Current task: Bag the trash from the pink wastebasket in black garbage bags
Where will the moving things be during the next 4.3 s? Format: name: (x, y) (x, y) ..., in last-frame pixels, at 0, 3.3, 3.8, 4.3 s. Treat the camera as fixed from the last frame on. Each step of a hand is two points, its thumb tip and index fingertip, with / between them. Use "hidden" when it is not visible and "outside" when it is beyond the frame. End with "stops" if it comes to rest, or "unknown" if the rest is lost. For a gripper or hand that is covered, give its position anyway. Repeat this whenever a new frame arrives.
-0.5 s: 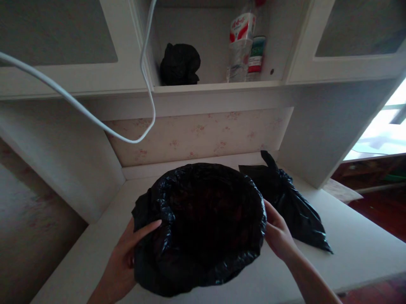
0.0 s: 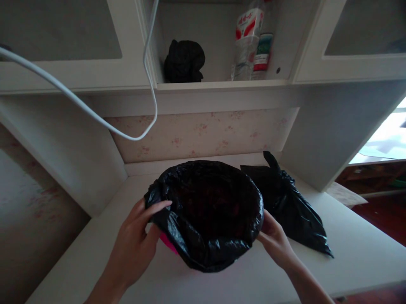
pink plastic wastebasket: (170, 241) (221, 208) (219, 219) (225, 227)
empty black garbage bag: (206, 215) (135, 214) stops
black garbage bag with trash: (291, 204) hidden hidden (203, 170)
left hand: (163, 213)/(171, 202) (197, 246)/(204, 226) (187, 232)/(200, 224) (185, 234)/(179, 201)

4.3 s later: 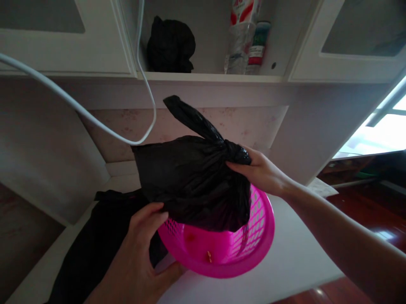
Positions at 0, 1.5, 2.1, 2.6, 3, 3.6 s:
pink plastic wastebasket: (217, 241) (234, 232) stops
black garbage bag with trash: (193, 179) (213, 212) (207, 212) (209, 214) (204, 213) (205, 212)
left hand: (174, 249)/(165, 214) (215, 204)/(212, 221) (187, 191)/(202, 194) (190, 190)/(199, 181) (189, 192)/(189, 198) (176, 172)/(175, 174)
right hand: (224, 163)/(220, 156) (225, 206)/(222, 199) (227, 202)/(234, 206) (219, 207)/(206, 184) (229, 199)/(227, 203) (236, 187)/(228, 190)

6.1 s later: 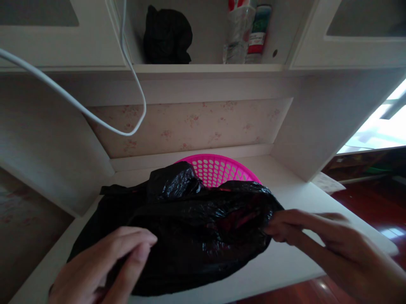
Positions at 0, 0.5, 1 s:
black garbage bag with trash: (200, 232) (203, 216) (209, 199)
right hand: (276, 231)/(264, 233) (228, 193)/(217, 179) (232, 178)/(231, 163)

